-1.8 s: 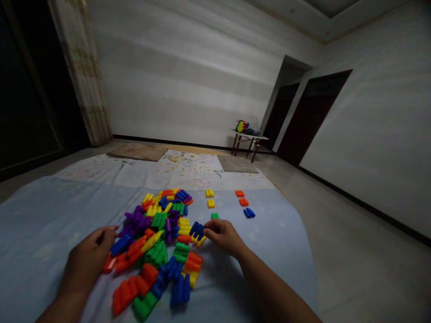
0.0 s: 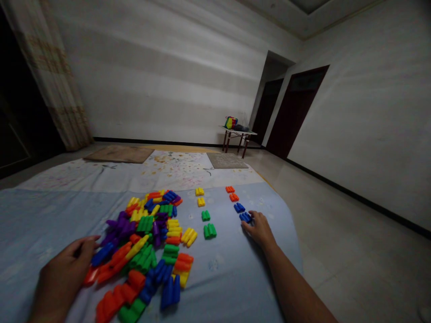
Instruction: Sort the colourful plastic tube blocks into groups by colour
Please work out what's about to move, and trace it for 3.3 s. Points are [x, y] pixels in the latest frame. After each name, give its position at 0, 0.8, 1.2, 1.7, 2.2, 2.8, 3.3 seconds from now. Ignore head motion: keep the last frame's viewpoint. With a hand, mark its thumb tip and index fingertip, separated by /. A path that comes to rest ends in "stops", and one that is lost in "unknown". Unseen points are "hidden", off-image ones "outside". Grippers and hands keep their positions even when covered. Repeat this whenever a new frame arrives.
yellow tube block: [189, 237] [189, 239] [207, 204] [212, 199] [206, 192] stops
right hand: [246, 221]/[249, 213] [192, 244]/[184, 237] [206, 211]/[210, 207] [216, 200]/[217, 199] [208, 191]/[210, 192] [176, 239]/[176, 228] [185, 270]/[182, 257]

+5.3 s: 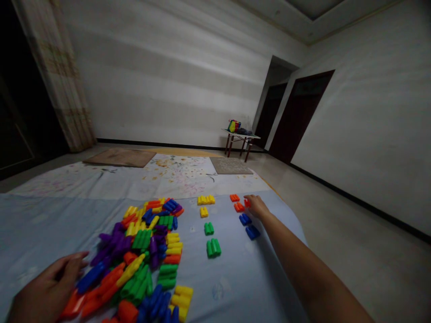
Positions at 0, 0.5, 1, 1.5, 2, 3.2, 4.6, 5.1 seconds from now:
yellow tube block: [181, 301] [181, 301] [181, 301] [180, 304] [184, 303] [212, 212] stops
blue tube block: [171, 317] [171, 317] [171, 317] [171, 317] [171, 317] [171, 317] [181, 309] hidden
right hand: [250, 208]/[244, 197] [251, 211]/[248, 202] [215, 233]/[208, 228] outside/[177, 291] outside/[176, 299] [212, 218]/[207, 209] outside/[176, 303] unknown

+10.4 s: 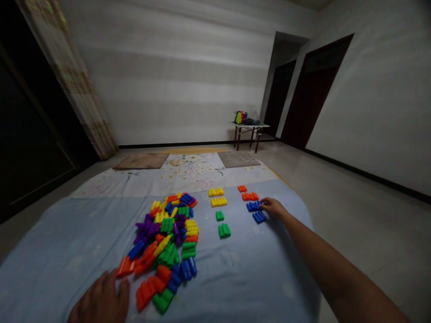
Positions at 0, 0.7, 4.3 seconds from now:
blue tube block: [189, 268] [188, 265] [266, 206]
right hand: [260, 206]/[259, 203] [183, 286]/[178, 263] [195, 249]/[188, 234]

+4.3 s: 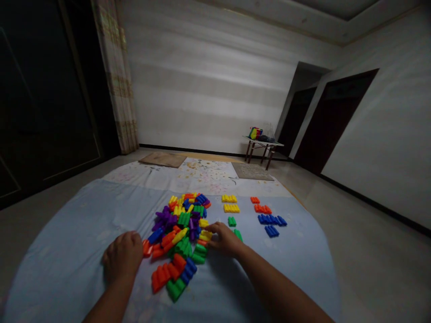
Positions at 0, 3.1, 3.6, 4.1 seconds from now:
yellow tube block: [205, 236] hidden hidden [217, 261]

